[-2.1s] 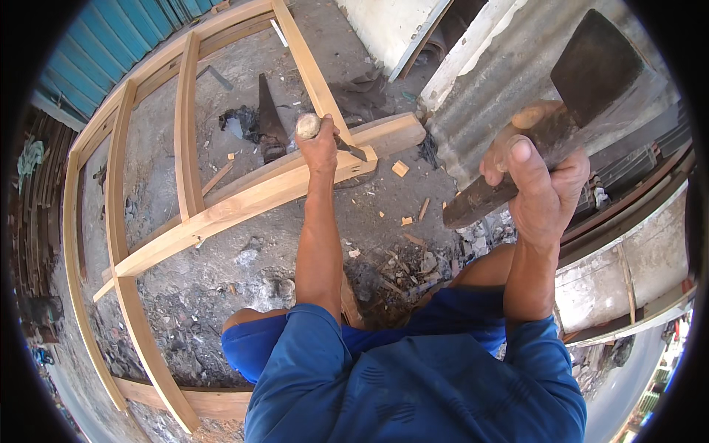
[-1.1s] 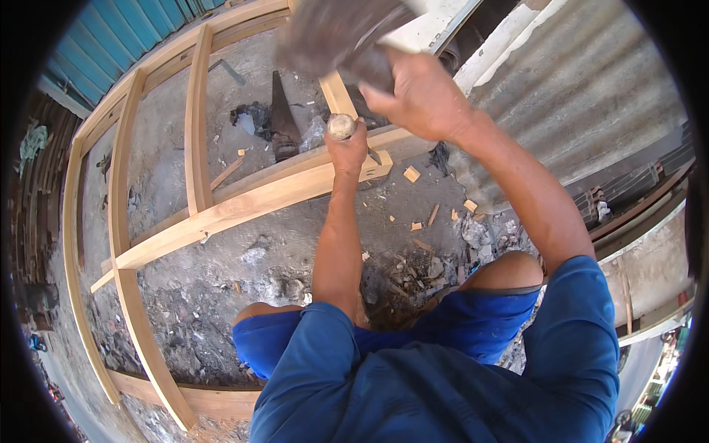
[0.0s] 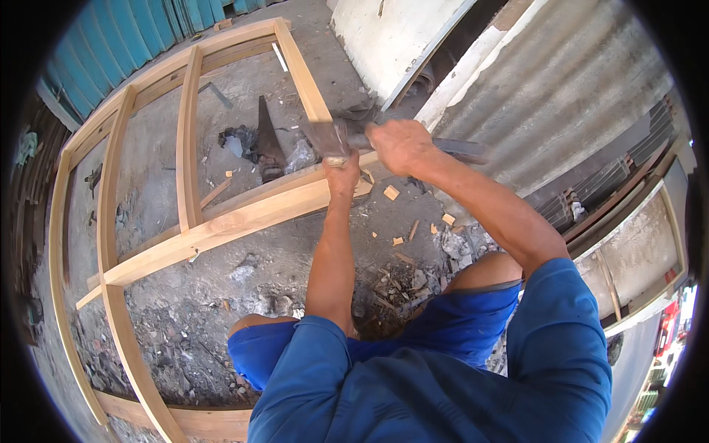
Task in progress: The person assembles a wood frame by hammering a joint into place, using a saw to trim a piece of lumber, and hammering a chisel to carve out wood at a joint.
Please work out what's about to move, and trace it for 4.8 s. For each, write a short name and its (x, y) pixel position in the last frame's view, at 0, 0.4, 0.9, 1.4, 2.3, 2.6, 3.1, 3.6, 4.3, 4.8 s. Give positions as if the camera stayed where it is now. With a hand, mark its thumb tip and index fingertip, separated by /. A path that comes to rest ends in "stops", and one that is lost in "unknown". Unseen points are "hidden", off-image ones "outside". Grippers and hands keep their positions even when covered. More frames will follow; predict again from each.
hatchet-like hammer with dark handle: (371, 138) (440, 121) (481, 71) (388, 115) (530, 196) (542, 218) (530, 239) (475, 242) (457, 221) (453, 224)
chisel with worn handle: (345, 165) (348, 152) (343, 153) (364, 186) (520, 210) (527, 235) (505, 251) (459, 248) (440, 243) (431, 240)
hand saw: (267, 136) (267, 136) (267, 136) (267, 136) (267, 136) (267, 136) (267, 136) (267, 136) (262, 142) (248, 81)
left hand: (367, 154)/(360, 157) (344, 130)/(340, 136) (349, 132)/(343, 137) (379, 176)/(370, 174) (422, 183)/(409, 139) (373, 131)/(358, 99) (298, 128)/(288, 112) (262, 185)/(250, 185) (254, 178)/(248, 182) (235, 142)/(233, 139)
right hand: (392, 151)/(395, 137) (441, 151)/(446, 139) (445, 62)/(447, 53) (405, 149)/(404, 124) (531, 197)/(509, 178) (540, 217)/(518, 196) (526, 232)/(519, 209) (470, 227)/(467, 223) (446, 222)/(445, 220) (438, 217)/(436, 220)

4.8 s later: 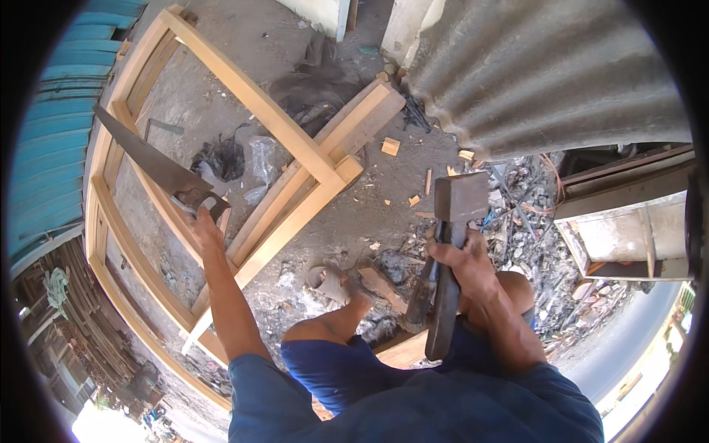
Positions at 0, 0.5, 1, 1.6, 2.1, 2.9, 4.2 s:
hatchet-like hammer with dark handle: (452, 249) (550, 304) (571, 248) (369, 185) (328, 187) hidden (138, 2)
chisel with worn handle: (427, 282) (536, 325) hidden hidden hidden hidden hidden
hand saw: (161, 166) (183, 400) (296, 438) (153, 418) outside (115, 368) (64, 218)
left hand: (201, 208)/(198, 200) (267, 398)/(262, 390) (368, 410)/(368, 403) (225, 399)/(227, 389) (386, 423)/(389, 417) (188, 369)/(190, 362) (109, 237)/(117, 238)
right hand: (432, 251)/(432, 242) (534, 286)/(530, 290) (571, 269)/(573, 251) (420, 244)/(422, 186) (408, 226)/(398, 160) (422, 282)/(412, 206) (131, 14)/outside

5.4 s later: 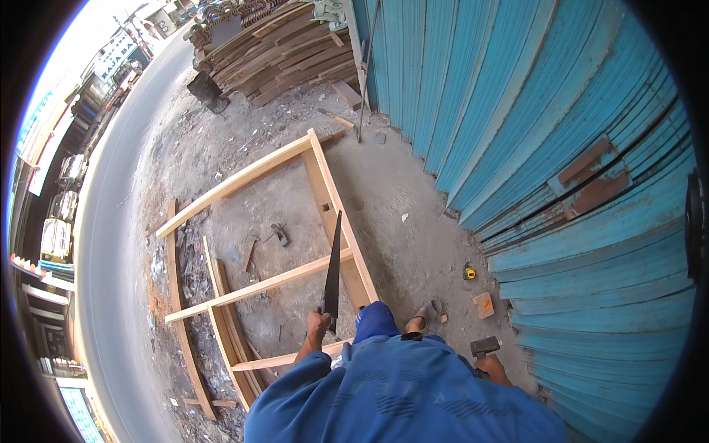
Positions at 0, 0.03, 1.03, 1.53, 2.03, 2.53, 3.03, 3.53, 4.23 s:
hatchet-like hammer with dark handle: (484, 352) (487, 346) (479, 212) (449, 155) (403, 118) (372, 120) (376, 140) (379, 170) (376, 166)
chisel with worn handle: hidden hidden hidden hidden (420, 125) (387, 125) (385, 148) (385, 178) (387, 179)
hand saw: (332, 277) (331, 273) (327, 175) (314, 185) (314, 191) (302, 170) (299, 167) (324, 175) (322, 162)
left hand: (326, 316)/(324, 311) (326, 315)/(324, 310) (335, 210)/(332, 211) (334, 208)/(333, 205) (338, 207)/(336, 209) (326, 187)/(325, 189) (334, 172)/(329, 171) (356, 172)/(351, 172) (348, 167)/(345, 165)
right hand: (472, 368)/(483, 366) (475, 362)/(486, 359) (481, 229)/(489, 227) (456, 167)/(458, 166) (407, 124)/(410, 126) (375, 127)/(382, 128) (377, 147)/(382, 149) (377, 176)/(384, 176) (388, 89)/(400, 91)

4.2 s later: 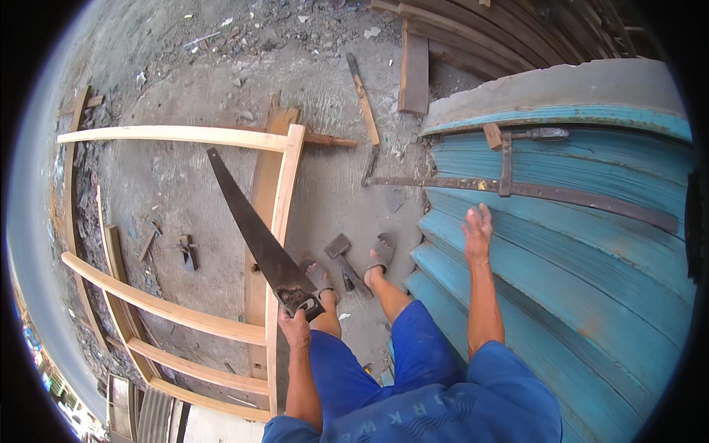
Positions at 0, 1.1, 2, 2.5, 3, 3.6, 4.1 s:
hand saw: (266, 246) (234, 234) (184, 109) (244, 42) (293, 30) (310, 27) (327, 20)
long rusty bar clamp: (512, 188) (463, 170) (563, 26) (544, 29) (553, 61) (523, 81) (532, 106)
left hand: (301, 309)/(299, 299) (278, 325)/(273, 314) (238, 209)/(228, 194) (275, 145)/(270, 129) (297, 129)/(299, 113) (307, 123)/(310, 113) (320, 113)/(323, 97)
right hand: (472, 213)/(480, 206) (497, 151)/(499, 177) unknown

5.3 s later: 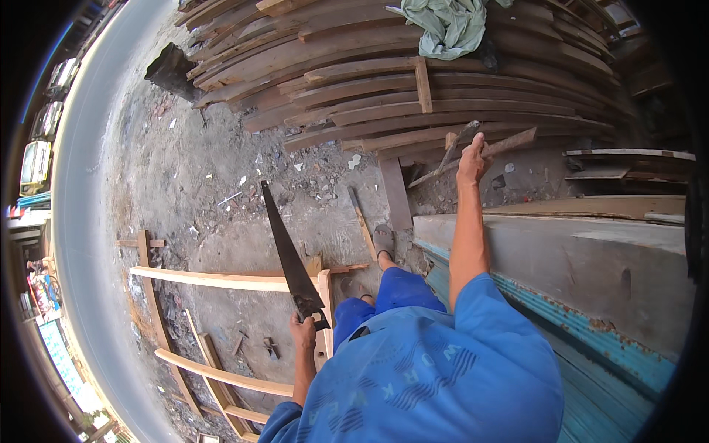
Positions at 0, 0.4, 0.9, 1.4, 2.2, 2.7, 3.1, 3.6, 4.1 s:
hand saw: (291, 264) (306, 221) (327, 211) (311, 220) (299, 245) (312, 238) (309, 226) (290, 253) (289, 189)
long rusty bar clamp: (471, 157) (501, 152) (494, 198) stops
left hand: (311, 318)/(309, 309) (311, 283)/(311, 274) (320, 274)/(322, 266) (314, 281)/(317, 270) (323, 296)/(321, 288) (330, 292)/(330, 285) (342, 258)/(339, 254) (308, 288)/(311, 285) (273, 306)/(276, 311)
right hand: (479, 133)/(471, 141) (518, 142)/(501, 148) (497, 194)/(484, 198) (459, 135)/(465, 141) (476, 189)/(483, 183) (467, 169)/(476, 162) (364, 253)/(353, 240) (316, 255)/(317, 246) (294, 187)/(297, 187)

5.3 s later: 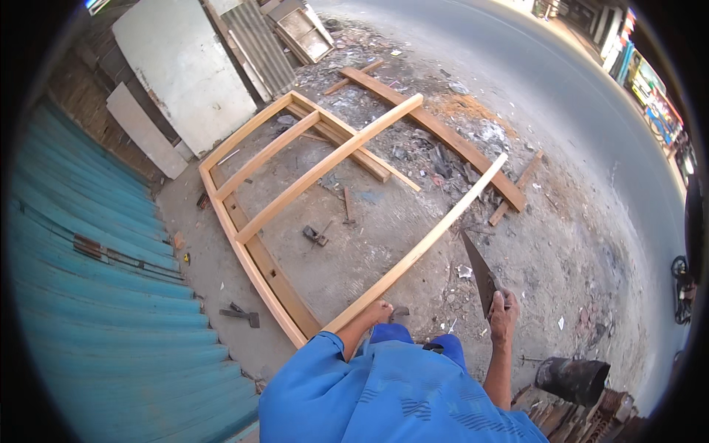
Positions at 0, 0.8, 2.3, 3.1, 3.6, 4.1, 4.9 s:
hand saw: (483, 277) (377, 244) (316, 333) (322, 340) (321, 340) (318, 345) (319, 346)
left hand: (393, 307)/(389, 308) (410, 348)/(412, 350) (317, 361)/(313, 363) (306, 358)/(302, 357) stops
right hand: (497, 293)/(496, 291) (409, 237)/(395, 224) (328, 319)/(320, 317) (339, 325)/(332, 323) (338, 324)/(332, 322) (332, 330)/(325, 329) (336, 331)/(329, 331)

